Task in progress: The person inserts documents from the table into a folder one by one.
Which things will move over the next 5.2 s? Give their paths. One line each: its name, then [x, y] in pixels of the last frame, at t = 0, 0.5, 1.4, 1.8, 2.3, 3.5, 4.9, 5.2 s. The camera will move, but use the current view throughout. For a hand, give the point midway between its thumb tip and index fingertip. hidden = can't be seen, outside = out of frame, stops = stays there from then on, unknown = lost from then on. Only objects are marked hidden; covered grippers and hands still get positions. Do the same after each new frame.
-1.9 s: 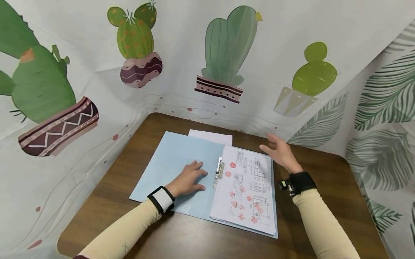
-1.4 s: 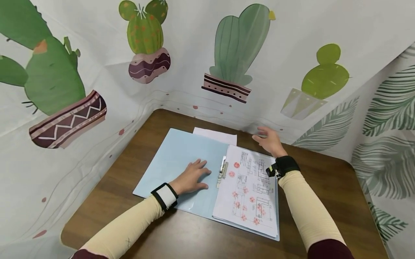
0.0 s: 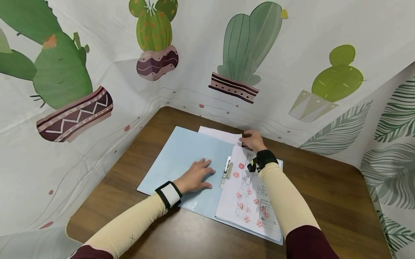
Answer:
white printed sheet of paper: [220, 135] [221, 135] [225, 132] [230, 129] [240, 125] [291, 143] [254, 191] [253, 190]
right hand: [239, 135] [237, 141] [242, 132] [248, 121] [260, 107] [326, 128] [277, 167] [277, 167]

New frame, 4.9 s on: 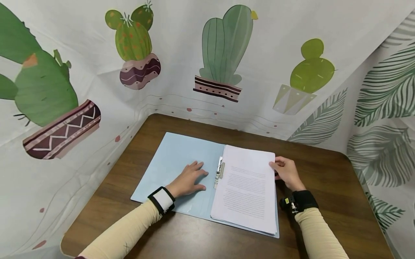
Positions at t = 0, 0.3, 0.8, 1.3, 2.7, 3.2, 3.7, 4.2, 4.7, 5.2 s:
right hand: [267, 162] [266, 162] [266, 162] [266, 162] [253, 192] stops

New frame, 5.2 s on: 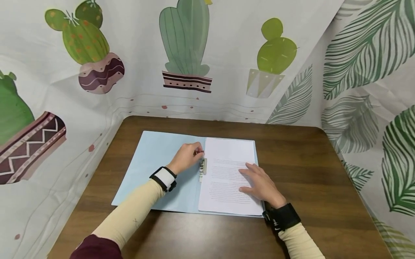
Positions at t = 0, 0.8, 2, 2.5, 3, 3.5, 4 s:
left hand: [200, 154] [197, 169] [196, 177] [197, 177] [196, 176] [196, 176] [188, 171]

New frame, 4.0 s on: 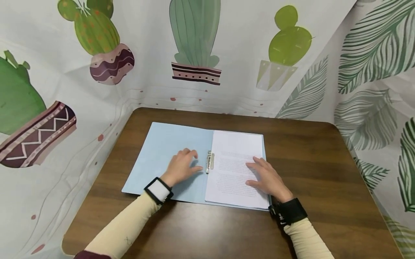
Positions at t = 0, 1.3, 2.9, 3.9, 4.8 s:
light blue clip folder: [202, 163] [202, 164] [234, 166] [234, 170] [234, 170]
left hand: [196, 163] [141, 144] [235, 164] [234, 169] [230, 167]
right hand: [244, 173] [244, 174] [253, 165] [250, 129] [247, 132]

